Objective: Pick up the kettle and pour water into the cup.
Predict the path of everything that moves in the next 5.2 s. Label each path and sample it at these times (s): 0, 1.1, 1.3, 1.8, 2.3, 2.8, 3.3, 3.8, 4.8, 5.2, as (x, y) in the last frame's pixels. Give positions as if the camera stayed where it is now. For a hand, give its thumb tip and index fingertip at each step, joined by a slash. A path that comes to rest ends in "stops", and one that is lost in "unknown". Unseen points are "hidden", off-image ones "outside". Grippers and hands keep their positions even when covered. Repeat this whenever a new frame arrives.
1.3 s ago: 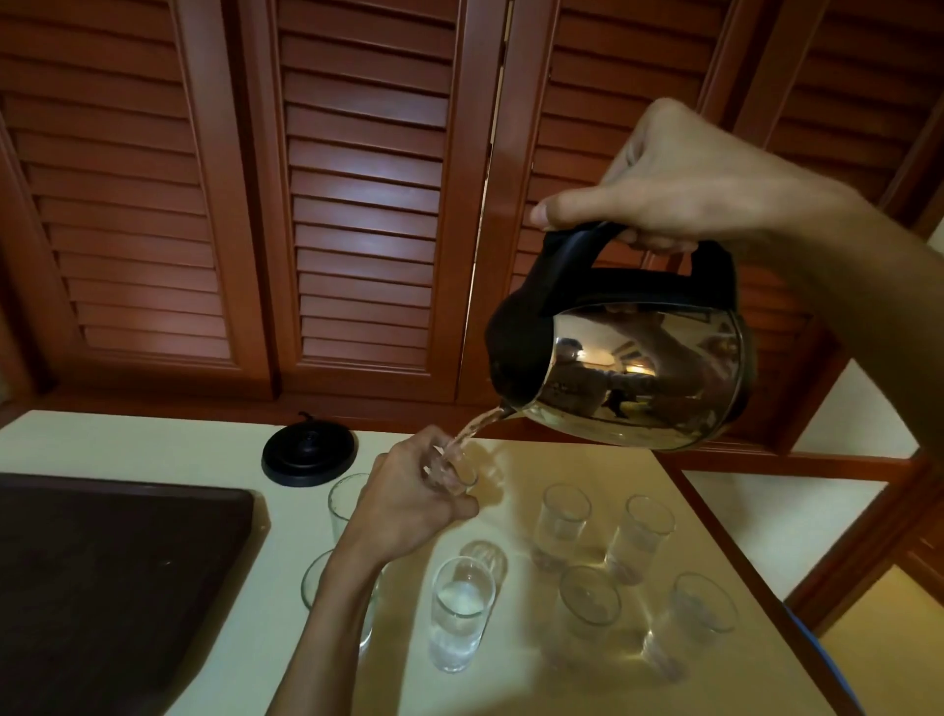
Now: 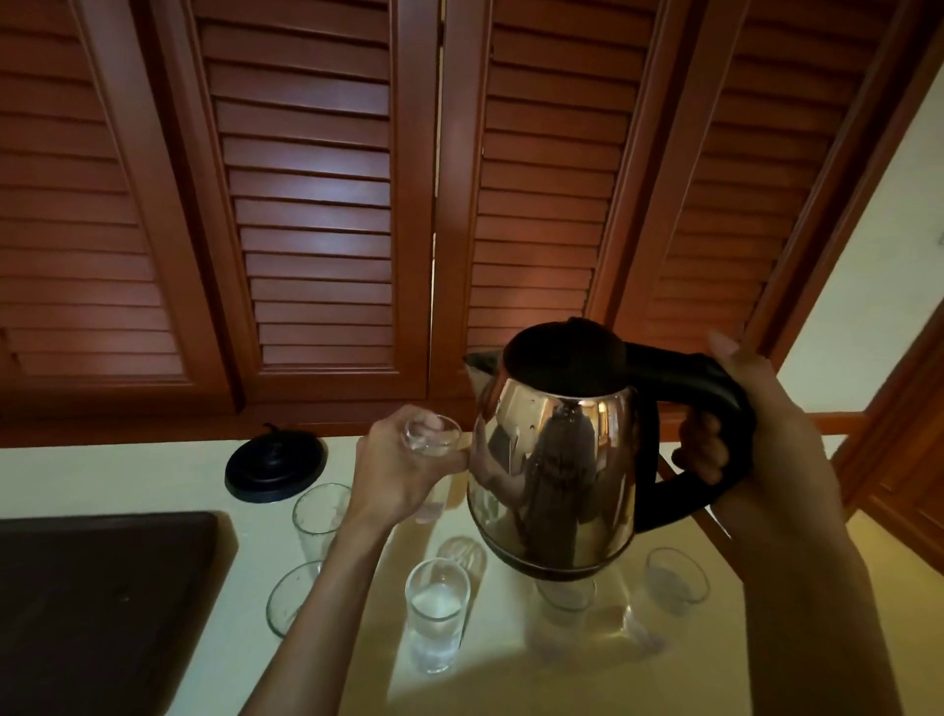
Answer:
steel kettle with black handle: (568, 450) (576, 498) (566, 502) (496, 492) (459, 490) (422, 420) (441, 390) (424, 369) (444, 362) (445, 370)
clear drinking glass: (429, 455) (450, 511) stops
clear drinking glass: (323, 524) (323, 524) (323, 524) (322, 521) (307, 504) (294, 426) (301, 454) (320, 471) (315, 485) (318, 487)
left hand: (475, 461)/(447, 437) (471, 521)/(452, 470) (456, 474)/(423, 421) (345, 553)/(341, 482) (348, 528)/(328, 475) (346, 433)/(316, 393) (342, 492)/(316, 444) (351, 510)/(329, 469) (341, 522)/(322, 480) (342, 525)/(326, 480)
right hand: (714, 342)/(701, 392) (712, 401)/(695, 456) (701, 403)/(684, 457) (614, 396)/(612, 443) (572, 382)/(575, 430) (523, 279)/(533, 347) (409, 229)/(466, 288) (320, 247)/(407, 276) (322, 256)/(415, 265) (320, 259)/(413, 270)

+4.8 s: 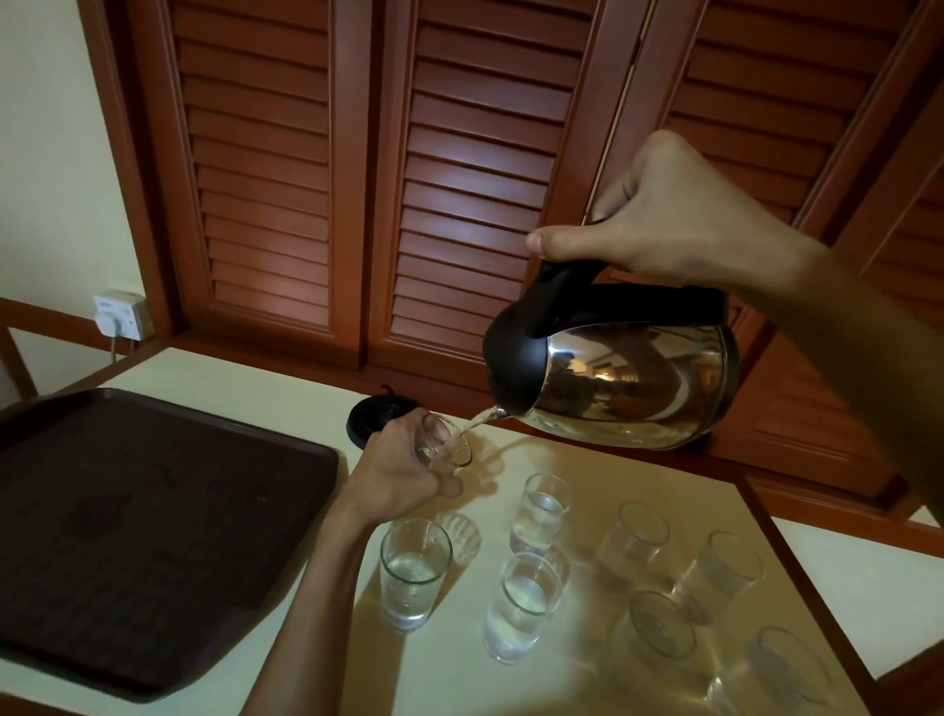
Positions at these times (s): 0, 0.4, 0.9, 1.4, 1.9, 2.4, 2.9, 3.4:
steel kettle with black handle: (612, 366) (611, 374) (611, 377) (608, 401) (574, 433) (546, 427) (502, 381) (413, 360)
clear drinking glass: (440, 450) (441, 453) (461, 451) (453, 428) (435, 467) (433, 490) stops
left hand: (455, 491)/(444, 448) (455, 494)/(448, 449) (475, 497)/(469, 450) (473, 459)/(474, 414) (467, 489)/(454, 455) (467, 514)/(454, 472) (412, 404)/(417, 392) (397, 289)/(385, 320)
right hand: (530, 244)/(602, 268) (527, 246)/(598, 273) (543, 250)/(639, 291) (639, 247)/(673, 317) (682, 306)/(695, 379) (654, 317)/(655, 375) (611, 303)/(602, 356) (473, 311)/(472, 346)

